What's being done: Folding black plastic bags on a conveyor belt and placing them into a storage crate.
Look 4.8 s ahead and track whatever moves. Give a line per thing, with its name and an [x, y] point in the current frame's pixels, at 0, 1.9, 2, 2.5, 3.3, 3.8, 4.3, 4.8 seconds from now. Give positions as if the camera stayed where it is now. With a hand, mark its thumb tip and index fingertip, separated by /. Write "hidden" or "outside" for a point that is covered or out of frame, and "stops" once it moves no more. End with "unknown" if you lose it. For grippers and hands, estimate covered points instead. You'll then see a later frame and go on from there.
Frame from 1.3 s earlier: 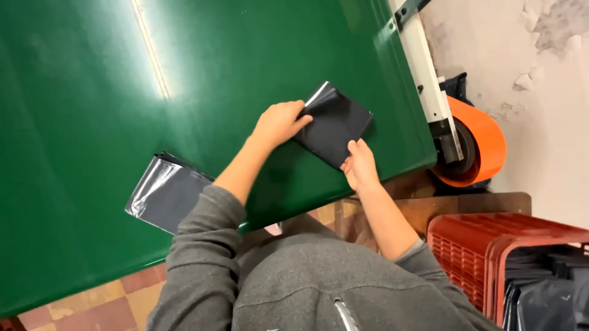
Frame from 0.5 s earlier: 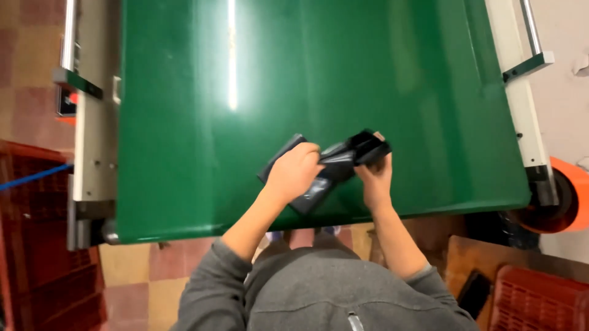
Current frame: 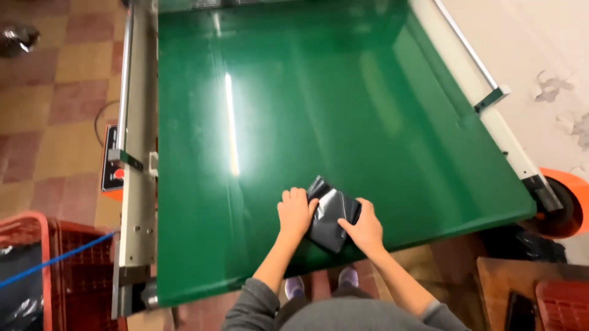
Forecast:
single black plastic bag: hidden [512, 101] [512, 101] [512, 101] [417, 153] [427, 154] [478, 153] outside
right hand: [341, 218]/[358, 195] outside outside [444, 215]/[452, 201] [399, 180]/[399, 173] [411, 182]/[411, 178] [544, 144]/[543, 140] [568, 286]/[587, 283]

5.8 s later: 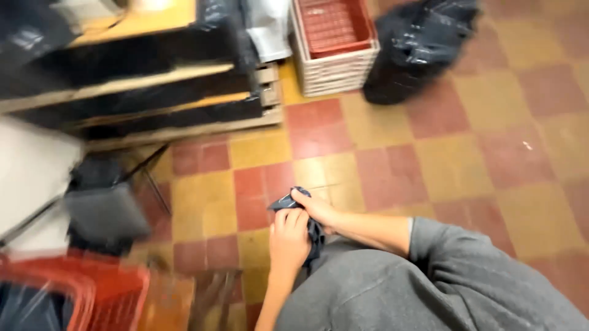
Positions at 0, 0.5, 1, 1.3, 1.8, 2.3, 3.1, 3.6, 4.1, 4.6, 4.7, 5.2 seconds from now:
single black plastic bag: [304, 216] [455, 107] [458, 54] hidden hidden hidden hidden hidden hidden hidden hidden hidden
loose black plastic bag: hidden hidden outside outside outside outside outside outside outside [133, 187] [178, 212] outside
left hand: [306, 239]/[306, 217] [259, 206]/[258, 199] [255, 138]/[254, 136] [231, 92]/[230, 91] outside outside outside outside outside [174, 249]/[170, 250] [257, 288]/[251, 290] outside
right hand: [295, 195]/[288, 208] [477, 94]/[462, 102] [468, 61]/[491, 49] [343, 13]/[343, 8] outside outside outside outside outside [70, 122]/[58, 126] [94, 162]/[85, 170] outside

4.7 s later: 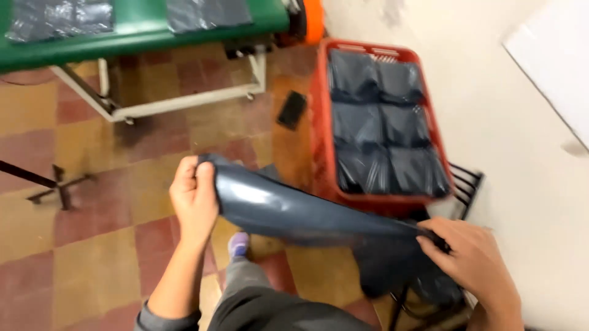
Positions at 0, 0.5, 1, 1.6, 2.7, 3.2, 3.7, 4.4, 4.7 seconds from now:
stack of black plastic bags: [208, 14] [208, 14] [208, 14] [201, 40] [195, 30] [189, 34] [182, 16] [193, 24] [196, 25]
loose black plastic bag: [318, 216] [156, 115] [195, 4] outside [204, 14] [181, 3] outside [185, 1] [187, 2]
left hand: [209, 163]/[216, 162] [59, 100]/[66, 107] [139, 27]/[142, 27] outside outside outside [155, 8]/outside outside [201, 7]/outside
right hand: [422, 239]/[424, 228] [229, 49]/[227, 39] outside outside outside [228, 16]/[236, 8] [229, 27]/[237, 23] [229, 43]/[242, 51] [214, 41]/[218, 50]

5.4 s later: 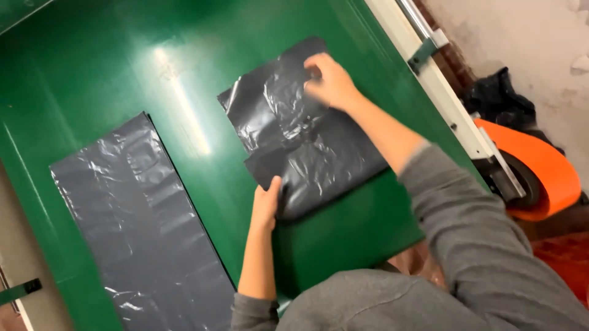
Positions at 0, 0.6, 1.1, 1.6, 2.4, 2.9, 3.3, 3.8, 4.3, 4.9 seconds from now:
stack of black plastic bags: [304, 133] [310, 132] [328, 165] [334, 171] [324, 171] [322, 153] [317, 143] [317, 136] [315, 127] [324, 162]
left hand: [268, 177]/[275, 170] [278, 173]/[268, 168] [276, 180]/[279, 183] [332, 178]/[312, 153] [301, 203]/[297, 198] [299, 177]/[293, 162] [291, 173]/[284, 161] [263, 115]/[253, 107] [316, 144]/[318, 135] [298, 193]/[273, 178]
right hand: [307, 87]/[307, 69] [309, 67]/[308, 54] [381, 178]/[370, 171] [317, 170]/[321, 136] [377, 189]/[374, 176] [325, 80]/[323, 70] [319, 68]/[317, 62] [315, 70]/[316, 71] [322, 81]/[313, 74] [369, 173]/[357, 165]

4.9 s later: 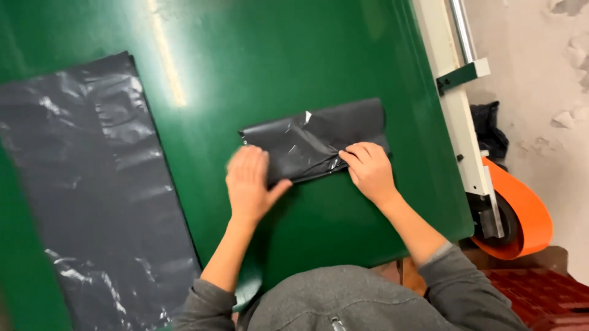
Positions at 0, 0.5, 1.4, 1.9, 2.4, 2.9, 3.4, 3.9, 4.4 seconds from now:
stack of black plastic bags: [313, 143] [320, 173] [331, 142] stops
stack of black plastic bags: [97, 198] [97, 198] [97, 198] [97, 198] [88, 209] [29, 211] [55, 256] [144, 203] [137, 196]
left hand: [275, 168]/[251, 146] [317, 195]/[309, 195] [2, 223]/outside outside [3, 286]/outside [98, 311]/[94, 306] outside [49, 161]/[45, 152] [106, 194]/[106, 176]
right hand: [349, 167]/[342, 156] [315, 223]/[309, 212] [218, 294]/[201, 268] [193, 296]/[218, 266] [182, 262]/[199, 253] [151, 278]/[175, 244] [175, 325]/[162, 312] [191, 164]/[202, 164] [175, 145]/[172, 130]

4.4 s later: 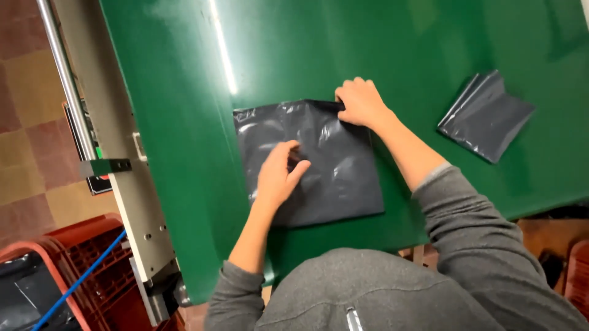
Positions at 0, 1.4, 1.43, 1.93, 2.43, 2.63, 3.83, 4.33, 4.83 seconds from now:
stack of black plastic bags: [485, 116] [485, 116] [485, 116] [462, 99] [412, 106] [388, 113] hidden hidden hidden
stack of black plastic bags: [310, 162] [353, 192] [354, 192] [452, 144] [427, 110] [390, 110] hidden hidden hidden
left hand: [298, 157]/[292, 143] [338, 188]/[326, 185] [342, 188]/[329, 182] [444, 129]/[432, 123] [446, 100]/[423, 88] [437, 115]/[423, 101] [508, 280]/[504, 270] [320, 243]/[318, 246] [237, 266]/[231, 268]
right hand: [342, 116]/[342, 101] [370, 211]/[364, 208] [369, 210]/[364, 208] [492, 159]/[534, 145] [481, 135]/[528, 112] [514, 160]/outside unknown

